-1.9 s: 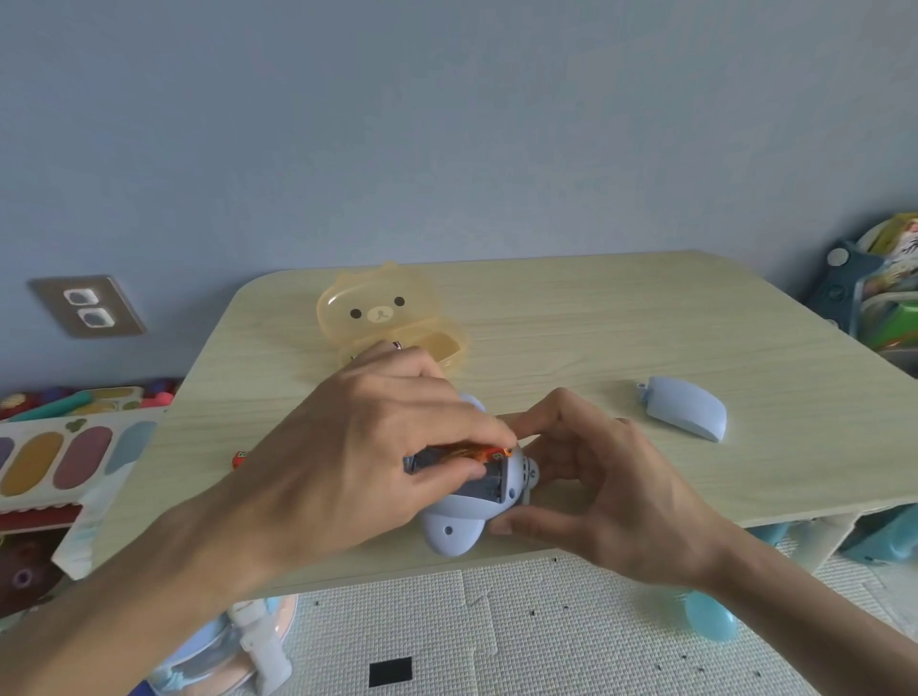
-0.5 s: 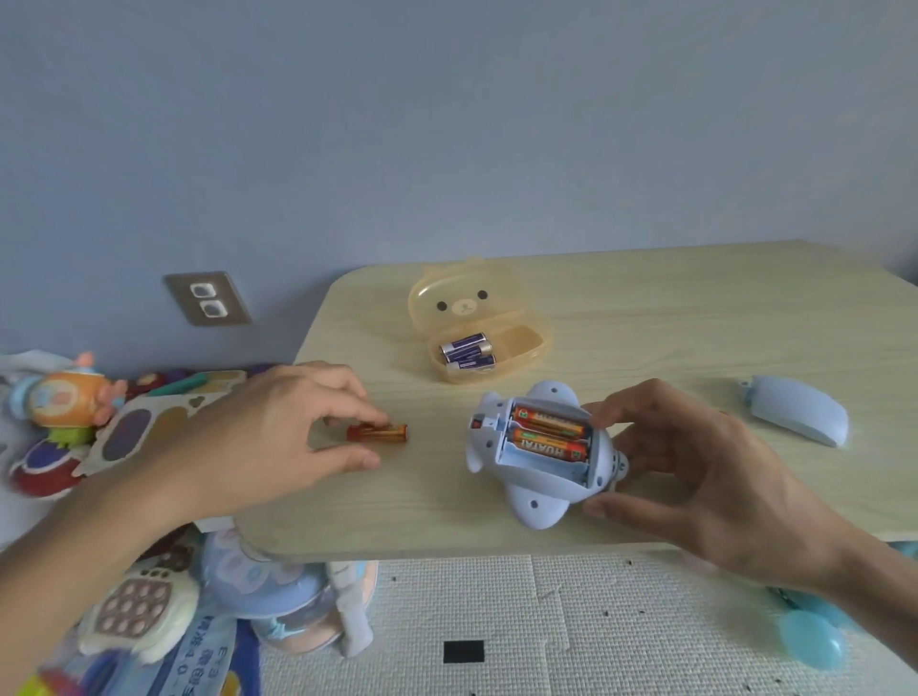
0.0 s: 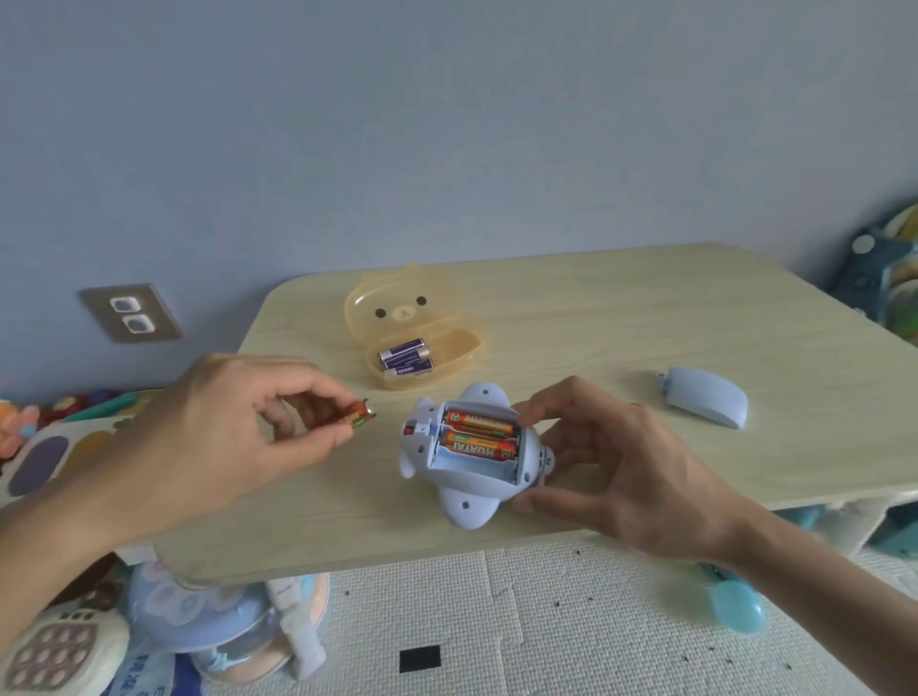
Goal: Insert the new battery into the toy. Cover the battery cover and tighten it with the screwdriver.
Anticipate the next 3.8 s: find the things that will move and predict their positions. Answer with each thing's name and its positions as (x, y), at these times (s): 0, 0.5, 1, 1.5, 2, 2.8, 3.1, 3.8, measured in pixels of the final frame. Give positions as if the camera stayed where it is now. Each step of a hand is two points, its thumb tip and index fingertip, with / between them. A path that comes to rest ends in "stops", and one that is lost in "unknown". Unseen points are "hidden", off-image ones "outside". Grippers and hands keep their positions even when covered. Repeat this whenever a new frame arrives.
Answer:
orange AA battery: (353, 416) (467, 458) (479, 468) (484, 467) (470, 461) (470, 461) (470, 461) hidden
light blue battery cover: (704, 396) (704, 396) (704, 396) (704, 396) (704, 396) (539, 375) (478, 416) (483, 430)
left hand: (355, 437)/(364, 416) (475, 468)/(477, 452) (442, 466)/(455, 399) (463, 472)/(468, 410) (445, 493)/(449, 396) (447, 494)/(444, 400) (441, 491)/(445, 408) (431, 397)/(457, 398)
right hand: (516, 493)/(522, 415) (517, 493)/(523, 416) (518, 496)/(523, 416) (525, 492)/(528, 416) (656, 402)/(639, 334) (556, 431)/(535, 340) (496, 468)/(477, 378) (497, 482)/(477, 397)

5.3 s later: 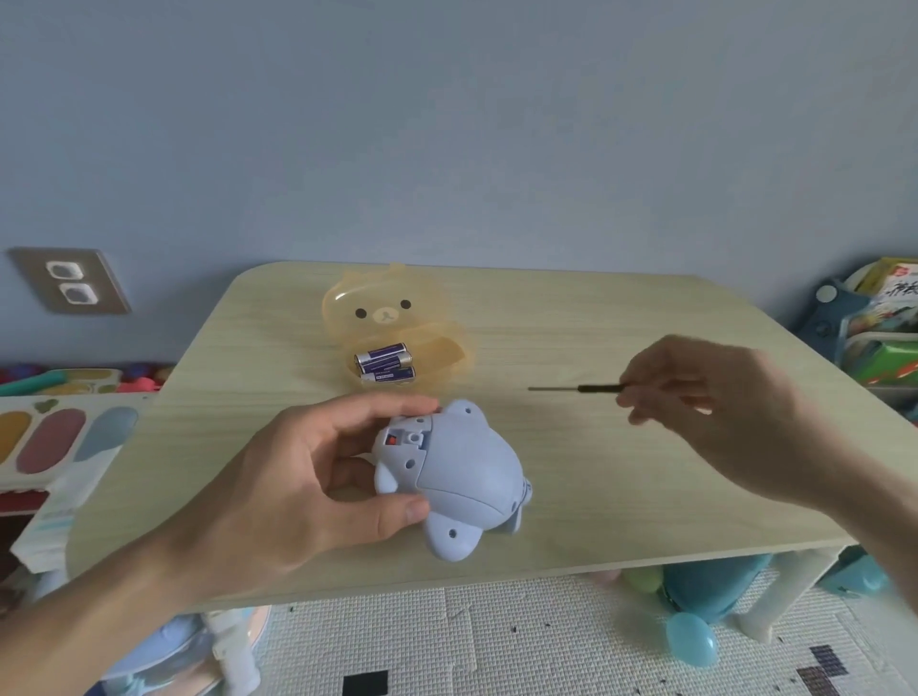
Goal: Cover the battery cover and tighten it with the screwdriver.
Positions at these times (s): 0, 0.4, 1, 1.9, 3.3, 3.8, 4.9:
small black screwdriver: (585, 389) (557, 398) (486, 421) (485, 424) (544, 382) (597, 433) (598, 422)
left hand: (420, 512)/(435, 412) (424, 507)/(422, 385) (422, 508)/(421, 392) (425, 510)/(424, 394) (423, 503)/(426, 400) (425, 508)/(426, 415) (426, 507)/(430, 411)

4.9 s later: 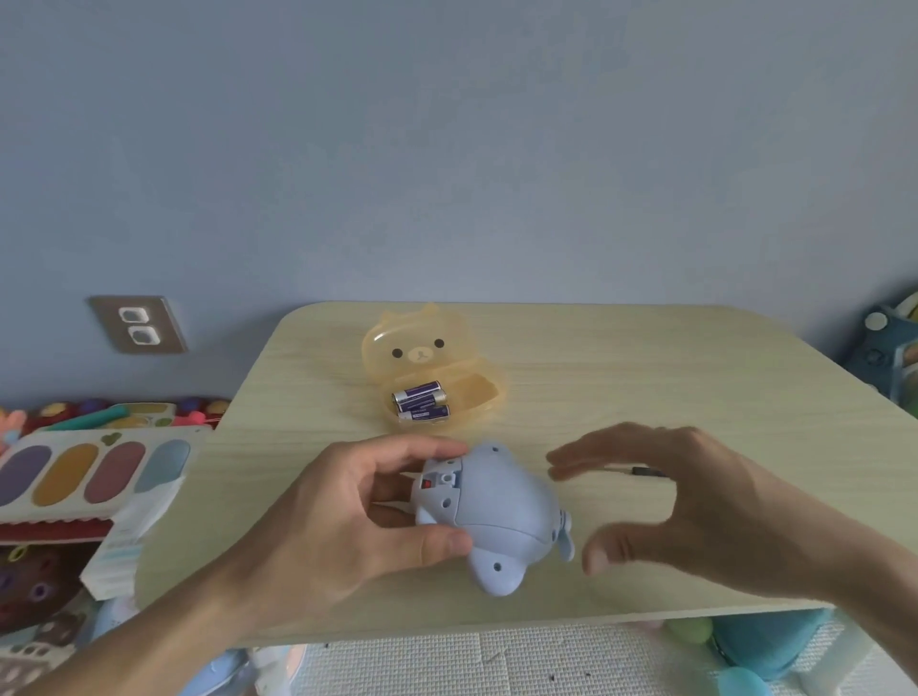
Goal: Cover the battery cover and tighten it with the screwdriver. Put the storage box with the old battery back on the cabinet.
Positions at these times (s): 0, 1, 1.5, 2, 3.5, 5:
light blue toy airplane: (491, 514) (297, 389) stops
yellow bear storage box with old batteries: (432, 370) (432, 370) (437, 380) (475, 406) (499, 452) outside
left hand: (464, 549)/(466, 452) (261, 406)/(273, 351) (259, 368)/(273, 324) (336, 346)/(327, 286) (454, 465)/(463, 410) unknown
right hand: (579, 572)/(544, 460) (379, 377)/(389, 340) (488, 422)/(490, 339) (533, 450)/(537, 436) (560, 470)/(542, 420) unknown

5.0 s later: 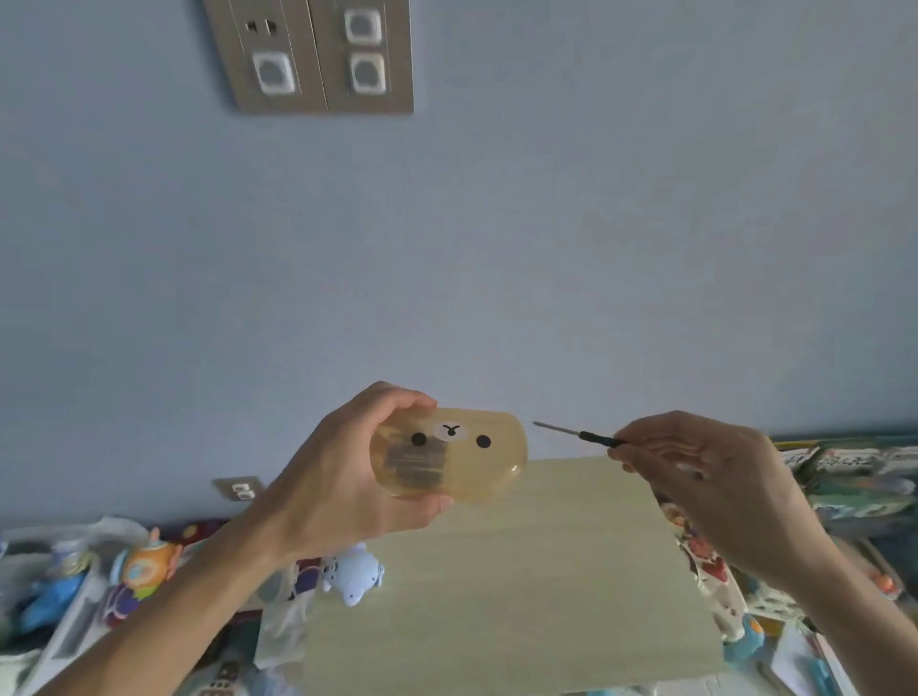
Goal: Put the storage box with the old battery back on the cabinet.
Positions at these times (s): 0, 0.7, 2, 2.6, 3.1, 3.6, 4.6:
small black screwdriver: (585, 435) hidden hidden hidden hidden hidden outside
yellow bear storage box with old batteries: (449, 453) hidden hidden hidden hidden hidden outside

